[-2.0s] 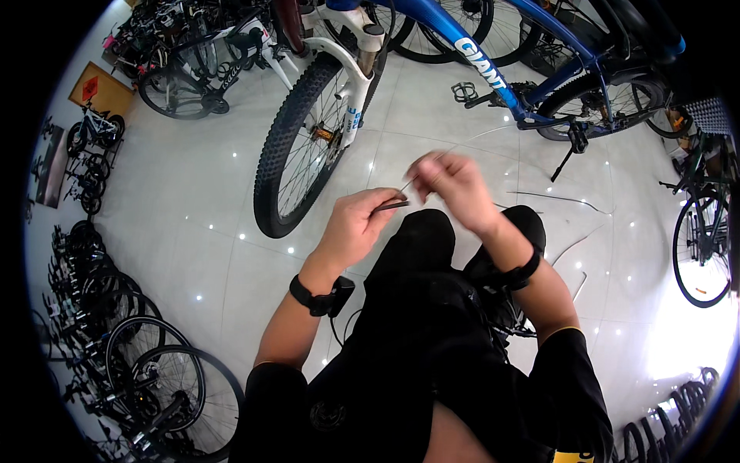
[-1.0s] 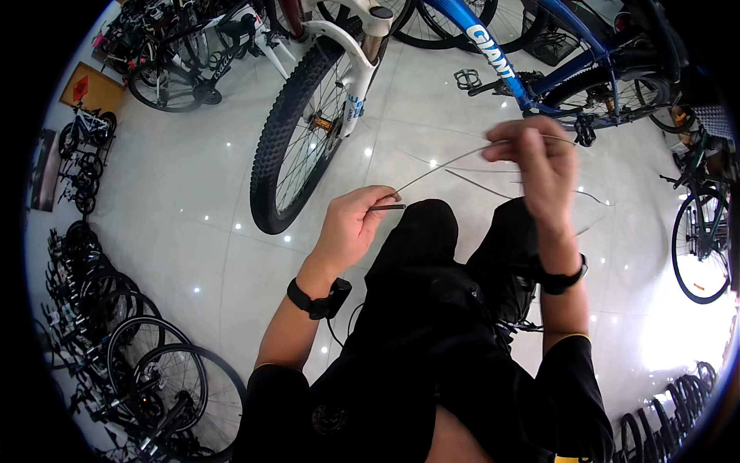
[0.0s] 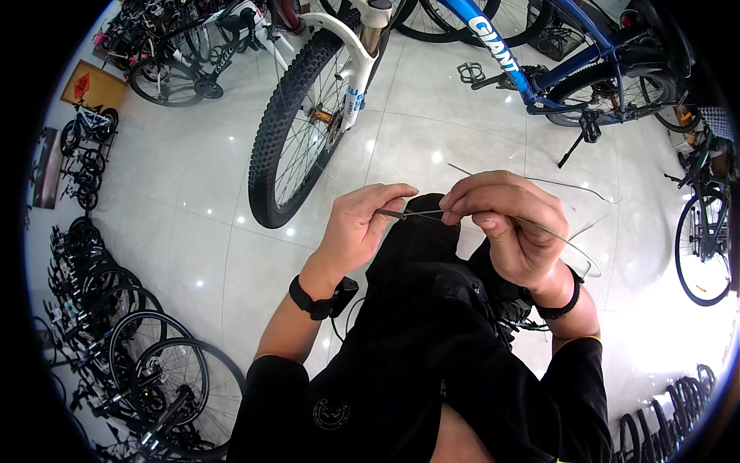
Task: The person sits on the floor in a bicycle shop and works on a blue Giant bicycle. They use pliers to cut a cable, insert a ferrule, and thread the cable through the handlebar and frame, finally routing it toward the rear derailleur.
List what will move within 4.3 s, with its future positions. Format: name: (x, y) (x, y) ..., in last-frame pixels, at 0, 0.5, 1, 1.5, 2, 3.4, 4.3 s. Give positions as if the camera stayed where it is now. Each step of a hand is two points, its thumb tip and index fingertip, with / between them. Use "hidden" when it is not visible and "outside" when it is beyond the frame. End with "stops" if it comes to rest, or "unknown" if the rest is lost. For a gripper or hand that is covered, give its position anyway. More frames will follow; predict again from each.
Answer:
gray cable housing: (386, 213) (410, 190) (447, 136) (434, 116) (434, 125) (455, 137) (414, 135)
thin steel inner cable: (446, 211) (440, 185) (556, 98) (566, 89) (548, 80) (542, 87) (347, 278)
left hand: (398, 204)/(412, 188) (401, 195)/(407, 179) (378, 207)/(389, 215) (377, 208)/(389, 229) (382, 197)/(391, 221) (396, 205)/(403, 216) (356, 299)/(363, 292)
right hand: (461, 217)/(459, 205) (442, 187)/(435, 175) (512, 88)/(486, 107) (489, 76)/(459, 93) (509, 68)/(479, 68) (440, 135)/(422, 142) (417, 115)/(405, 129)

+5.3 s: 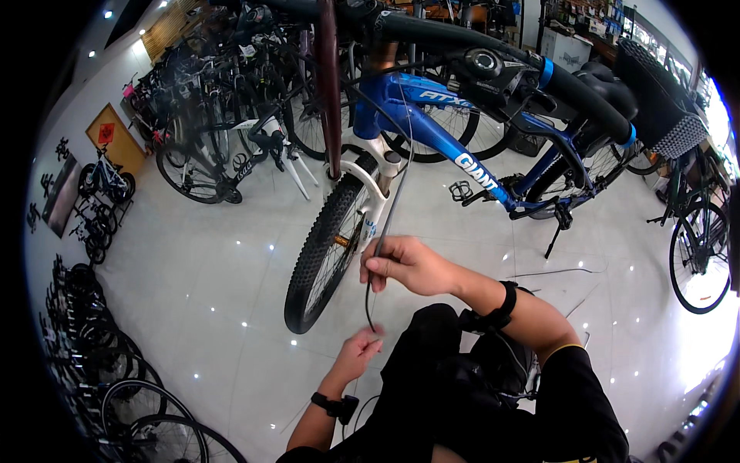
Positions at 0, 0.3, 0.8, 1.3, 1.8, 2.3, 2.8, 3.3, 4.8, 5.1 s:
gray cable housing: (378, 249) (366, 227) (321, 145) (331, 144) (314, 111) (321, 94) (305, 128) (364, 109) (314, 112) (318, 114)
thin steel inner cable: (373, 335) (349, 348) (327, 324) (294, 227) (241, 200) (293, 268) (330, 309) (456, 172) (452, 135) (449, 133)
left hand: (379, 345)/(372, 328) (349, 366)/(351, 365) (338, 354)/(336, 358) (304, 220)/(311, 205) (256, 180)/(261, 166) (266, 152)/(270, 135) (304, 188)/(304, 178) (405, 173)/(406, 153) (415, 112)/(416, 118) (415, 110)/(418, 116)
right hand: (370, 262)/(366, 270) (357, 243)/(356, 250) (308, 152)/(305, 173) (345, 122)/(330, 124) (439, 93)/(433, 88) (443, 91)/(433, 88) (307, 324)/(297, 315) (479, 174)/(475, 174) (453, 120)/(452, 118) (452, 114)/(456, 114)

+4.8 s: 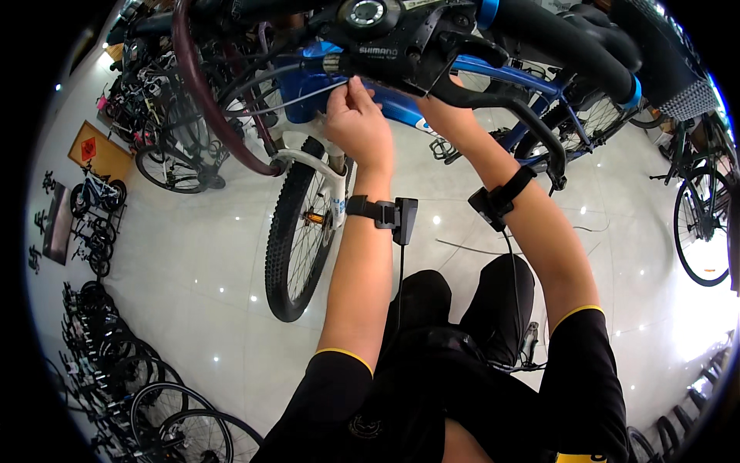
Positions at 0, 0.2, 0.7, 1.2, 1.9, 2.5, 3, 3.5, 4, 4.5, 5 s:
gray cable housing: (237, 113) (240, 114) (243, 109) (253, 109) (241, 106) (260, 126) (255, 95) hidden hidden hidden hidden
thin steel inner cable: (410, 98) (406, 97) (479, 195) (495, 224) (491, 223) (490, 215) (488, 228) (473, 236) (480, 198) (594, 200) (590, 266)
left hand: (357, 82)/(362, 88) (355, 80)/(363, 85) (361, 75)/(373, 82) (367, 86)/(379, 93) (329, 96)/(336, 83) (282, 120)/(285, 124) (371, 152)/(362, 144) (315, 74)/(302, 74) (284, 80)/(292, 76) (520, 210)/(533, 185) (527, 221)/(522, 215)
right hand: (409, 81)/(410, 79) (406, 76)/(414, 74) (427, 71)/(430, 46) (428, 70)/(432, 48) (439, 73)/(431, 49) (451, 79)/(433, 47) (435, 71)/(432, 48) (432, 75)/(435, 45) (433, 84)/(434, 55) (603, 210)/(598, 215) (630, 310)/(629, 309)

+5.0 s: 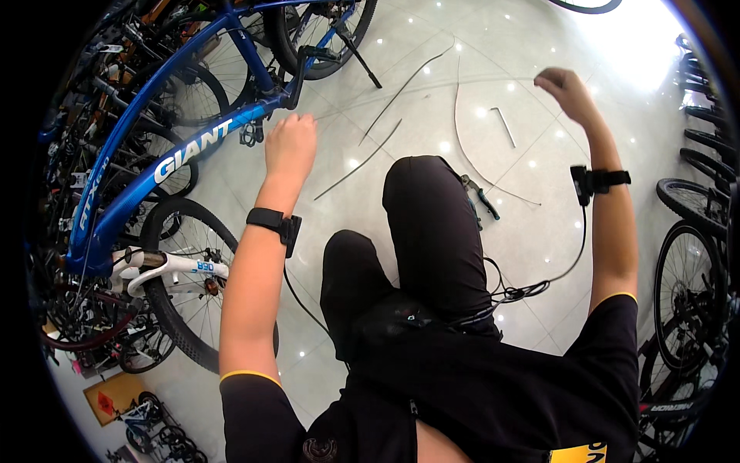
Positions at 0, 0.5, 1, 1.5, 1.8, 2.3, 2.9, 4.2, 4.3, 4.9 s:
thin steel inner cable: (422, 88) (414, 148) (390, 185) (387, 157) (336, 181) (258, 139) (315, 128) (263, 184) (265, 193) (268, 149)
gray cable housing: (363, 162) (363, 162) (363, 162) (365, 173) (396, 181) (392, 99) (371, 186) (370, 121) (392, 100) (416, 101)
left hand: (314, 126)/(307, 126) (365, 166)/(361, 170) (430, 186)/(430, 177) (368, 168)/(364, 164) (392, 170)/(391, 165) (362, 135)/(357, 114) (326, 134)/(324, 124) (268, 176)/(279, 165) (289, 174)/(302, 163) (267, 116)/(279, 99)
right hand: (526, 82)/(528, 82) (467, 137)/(469, 138) (443, 180)/(441, 176) (453, 215)/(452, 211) (449, 189)/(445, 187) (389, 94)/(388, 98) (352, 94)/(336, 93) (374, 94)/(378, 89) (388, 66)/(393, 61) (404, 101)/(403, 89)

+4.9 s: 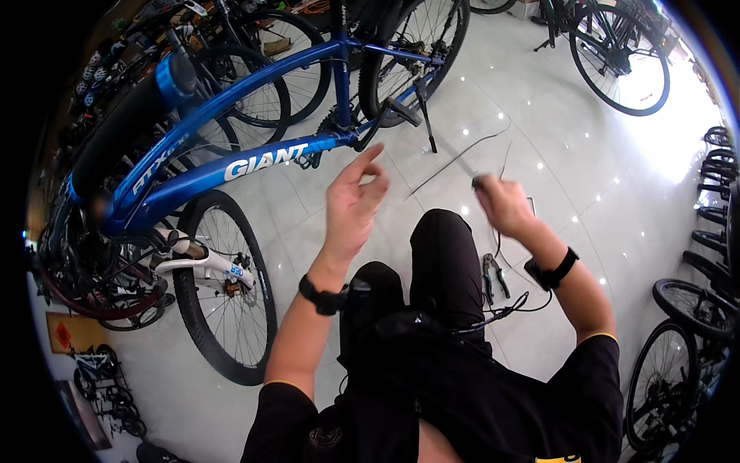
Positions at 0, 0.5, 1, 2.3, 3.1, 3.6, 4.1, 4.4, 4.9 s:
thin steel inner cable: (367, 197) (389, 164) (474, 210) (415, 211) (387, 208) (396, 210) (394, 218) (389, 226) (392, 231)
gray cable housing: (476, 182) (443, 210) (451, 235) (467, 168) (508, 184) (502, 184) (502, 202) (505, 204) (522, 204)
left hand: (382, 172)/(390, 158) (431, 191)/(429, 192) (453, 205)/(450, 189) (398, 230)/(401, 240) (375, 210)/(374, 205) (382, 213)/(377, 210) (403, 224)/(397, 200) (376, 237)/(382, 218) (387, 245)/(392, 244)
right hand: (479, 190)/(480, 179) (476, 164)/(467, 153) (447, 188)/(435, 172) (467, 172)/(449, 156) (442, 198)/(436, 190) (432, 210)/(429, 198) (412, 234)/(407, 220) (430, 221)/(418, 213) (437, 229)/(431, 218)

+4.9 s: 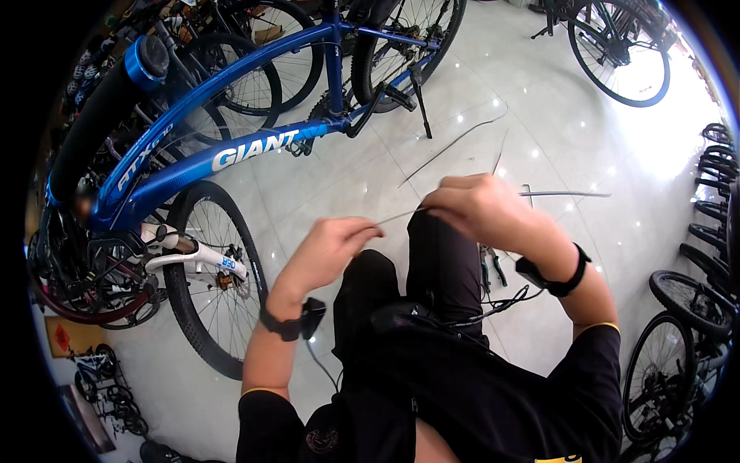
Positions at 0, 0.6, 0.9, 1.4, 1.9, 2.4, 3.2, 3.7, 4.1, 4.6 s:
thin steel inner cable: (387, 220) (403, 217) (413, 223) (494, 258) (672, 297) hidden hidden hidden hidden hidden
gray cable housing: (526, 193) (557, 207) (563, 228) (650, 266) hidden hidden hidden hidden hidden hidden
left hand: (382, 235)/(387, 234) (382, 234)/(385, 224) (393, 234)/(398, 225) (466, 244)/(464, 247) (658, 284)/(635, 306) unknown
right hand: (434, 218)/(429, 206) (461, 220)/(461, 209) (470, 228)/(471, 217) (559, 268)/(556, 265) (703, 332)/(698, 317) unknown

